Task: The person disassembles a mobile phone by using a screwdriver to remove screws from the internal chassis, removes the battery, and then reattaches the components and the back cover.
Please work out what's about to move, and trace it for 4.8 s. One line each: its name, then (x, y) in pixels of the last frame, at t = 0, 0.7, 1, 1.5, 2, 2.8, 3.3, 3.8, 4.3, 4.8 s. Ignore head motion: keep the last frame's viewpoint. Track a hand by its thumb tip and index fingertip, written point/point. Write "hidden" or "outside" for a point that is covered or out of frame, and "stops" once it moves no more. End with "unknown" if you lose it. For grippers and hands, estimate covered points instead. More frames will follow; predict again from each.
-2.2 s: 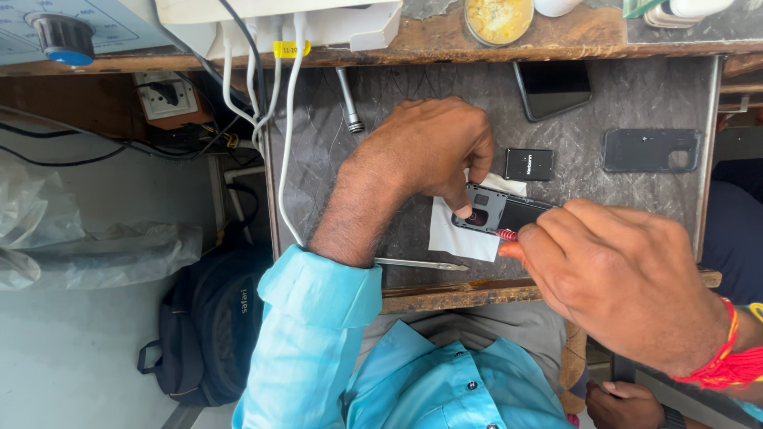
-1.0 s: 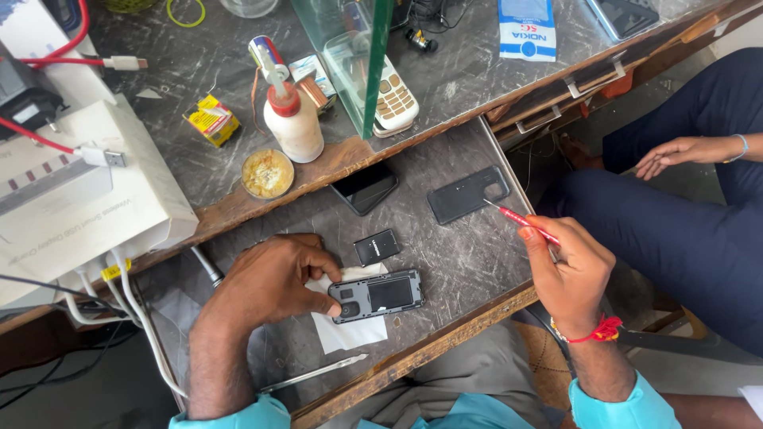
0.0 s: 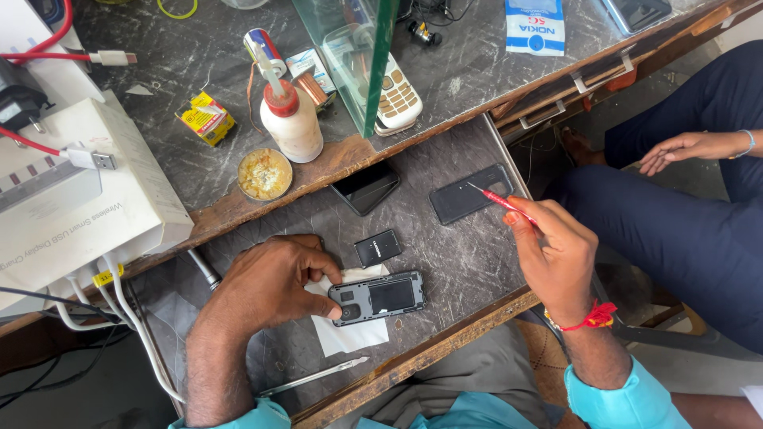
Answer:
red precision screwdriver: (502, 201) (482, 253) (437, 274) (433, 269) (435, 248) (427, 339) (419, 367) (421, 377) (423, 383) (428, 368)
left hand: (341, 325)/(339, 283) (365, 283)/(361, 264) (375, 277)/(381, 245) (380, 277)/(387, 253) (373, 238)/(360, 223) (374, 312)/(356, 308) (356, 355)/(340, 343) (361, 363)/(345, 346) (368, 357)/(351, 343) (383, 354)/(368, 339)
right hand: (514, 213)/(512, 198) (501, 260)/(487, 247) (455, 286)/(446, 266) (454, 276)/(445, 256) (378, 270)/(371, 245) (398, 352)/(391, 329) (449, 386)/(445, 368) (449, 393)/(445, 378) (448, 393)/(445, 381) (450, 378)/(447, 362)

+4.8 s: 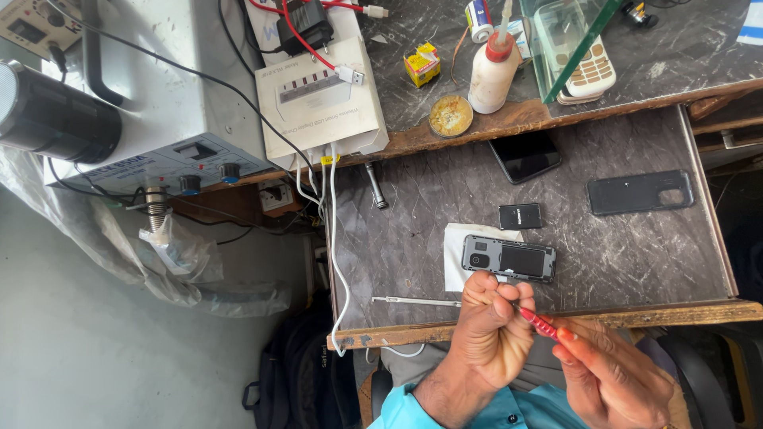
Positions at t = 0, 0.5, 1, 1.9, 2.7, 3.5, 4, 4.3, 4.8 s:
red precision screwdriver: (542, 325) (620, 281) (533, 243) (524, 251) (517, 248) (496, 240) (494, 236) (494, 233) (488, 224)
left hand: (501, 300)/(491, 284) (471, 253)/(469, 239) (482, 248)/(483, 231) (477, 252)/(477, 243) (477, 250)/(473, 240) (482, 251)/(476, 237) stops
right hand: (561, 345)/(566, 325) (637, 287)/(657, 277) (543, 254)/(556, 242) (532, 277)/(545, 255) (528, 271)/(534, 249) (507, 260)/(528, 241) (513, 242)/(504, 229) (503, 245)/(521, 228) (485, 237)/(516, 228)

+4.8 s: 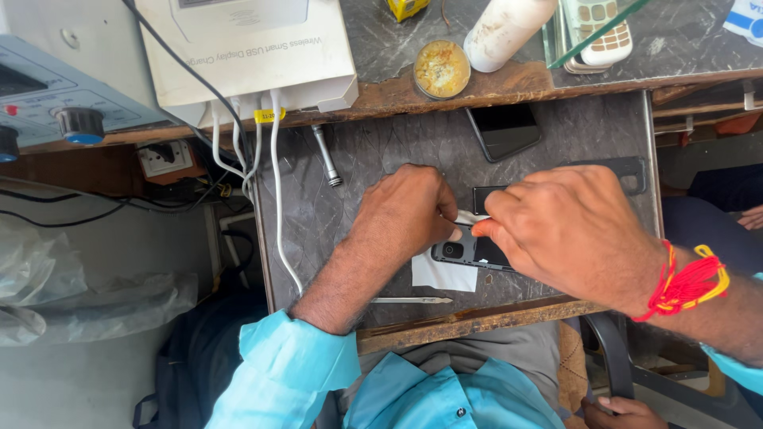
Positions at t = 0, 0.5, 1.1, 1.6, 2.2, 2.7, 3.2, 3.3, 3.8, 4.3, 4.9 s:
red precision screwdriver: (479, 218) (683, 246) (662, 221) (651, 202) (645, 216) (565, 294) (552, 287) stops
black and grey opened phone chassis: (477, 247) (489, 248) (494, 247) (499, 246) (497, 246) (479, 242) stops
left hand: (453, 238)/(447, 221) (460, 241)/(459, 218) (461, 279)/(494, 220) (465, 277)/(499, 219) (462, 277)/(498, 220) (441, 268)/(477, 219) (441, 270)/(472, 216) (439, 269)/(470, 216) stops
right hand: (475, 234)/(513, 225) (697, 245)/(697, 235) (657, 225)/(669, 214) (647, 209)/(661, 198) (654, 228)/(654, 215) (579, 306)/(589, 287) (568, 298)/(576, 281) (566, 298)/(577, 282) (565, 295)/(576, 280) (568, 293)/(579, 279) (570, 298)/(577, 286)

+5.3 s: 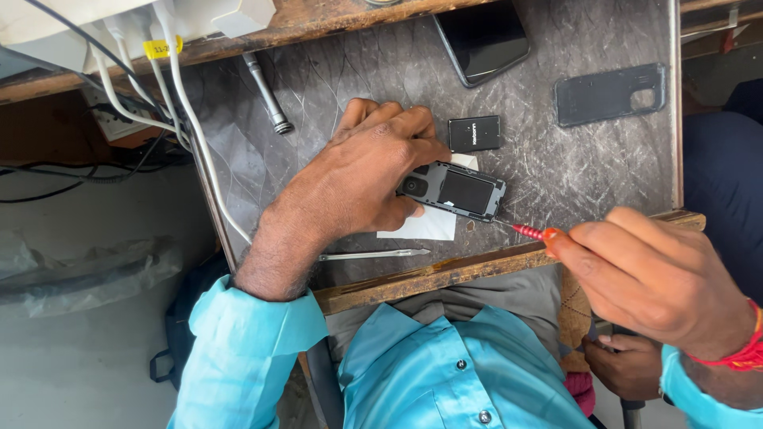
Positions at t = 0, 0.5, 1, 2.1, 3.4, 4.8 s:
red precision screwdriver: (533, 232) (521, 230) (519, 224) (513, 223) (534, 222) (646, 127)
right hand: (574, 254)/(563, 237) (538, 255)/(568, 249) (532, 249)/(560, 227) (550, 240)/(555, 228) (547, 243)/(569, 228) (657, 144)/(660, 122)

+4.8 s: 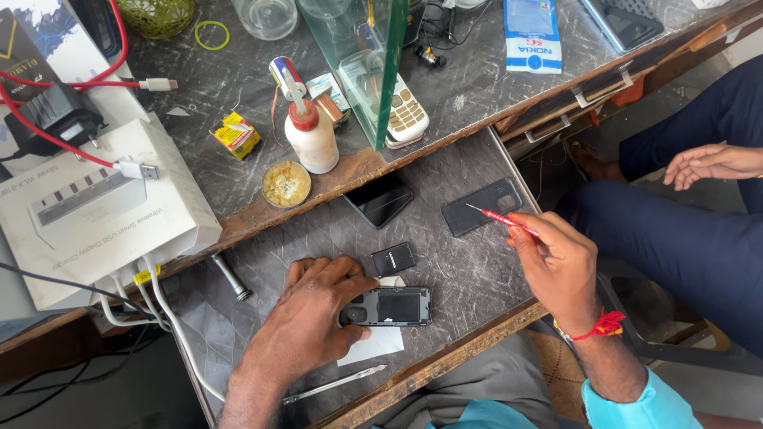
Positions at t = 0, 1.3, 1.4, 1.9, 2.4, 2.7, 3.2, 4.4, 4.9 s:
red precision screwdriver: (503, 219) (465, 319) (465, 317) (465, 316) (466, 316) (465, 317) (469, 324) (463, 319) (462, 322)
black and grey opened phone chassis: (385, 306) (375, 315) (375, 314) (376, 317) (377, 317) (376, 316) (377, 317) (376, 316) (392, 324)
left hand: (364, 346)/(378, 285) (343, 344)/(369, 294) (343, 344)/(369, 293) (342, 342)/(368, 294) (345, 342)/(369, 294) (344, 342)/(369, 292) (344, 343)/(369, 293) (344, 341)/(368, 293) (392, 363)/(416, 320)
right hand: (516, 229)/(511, 214) (482, 327)/(481, 307) (483, 325)/(482, 307) (483, 318)/(481, 303) (480, 322)/(482, 306) (480, 324)/(480, 308) (487, 329)/(488, 322) (481, 326)/(482, 318) (481, 327)/(481, 319)

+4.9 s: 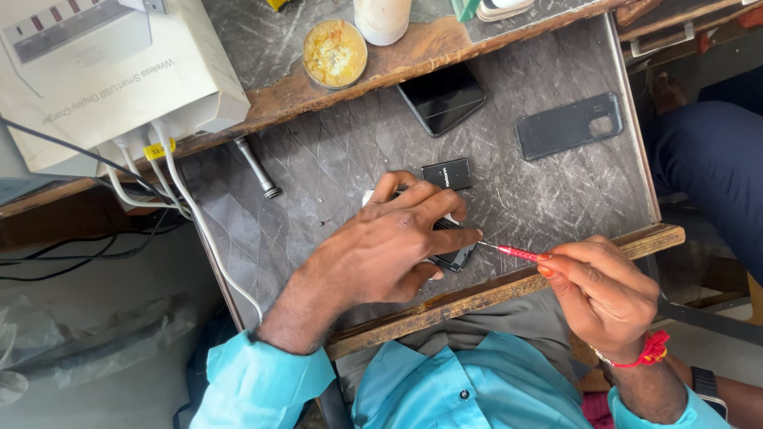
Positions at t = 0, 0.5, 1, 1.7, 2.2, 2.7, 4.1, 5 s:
red precision screwdriver: (522, 254) (585, 261) (557, 262) (545, 259) (543, 258) (539, 254) hidden hidden
left hand: (436, 283)/(474, 243) (438, 279)/(473, 247) (435, 286)/(467, 234) (429, 287)/(465, 234) (429, 285)/(464, 236) (430, 283)/(467, 233) (436, 277)/(471, 227) (431, 277)/(463, 238)
right hand: (544, 263)/(548, 255) (583, 272)/(599, 264) (557, 266)/(593, 240) (541, 264)/(566, 248) (538, 262)/(558, 249) (513, 257)/(545, 244) (514, 238)/(529, 238) (481, 255)/(519, 239)

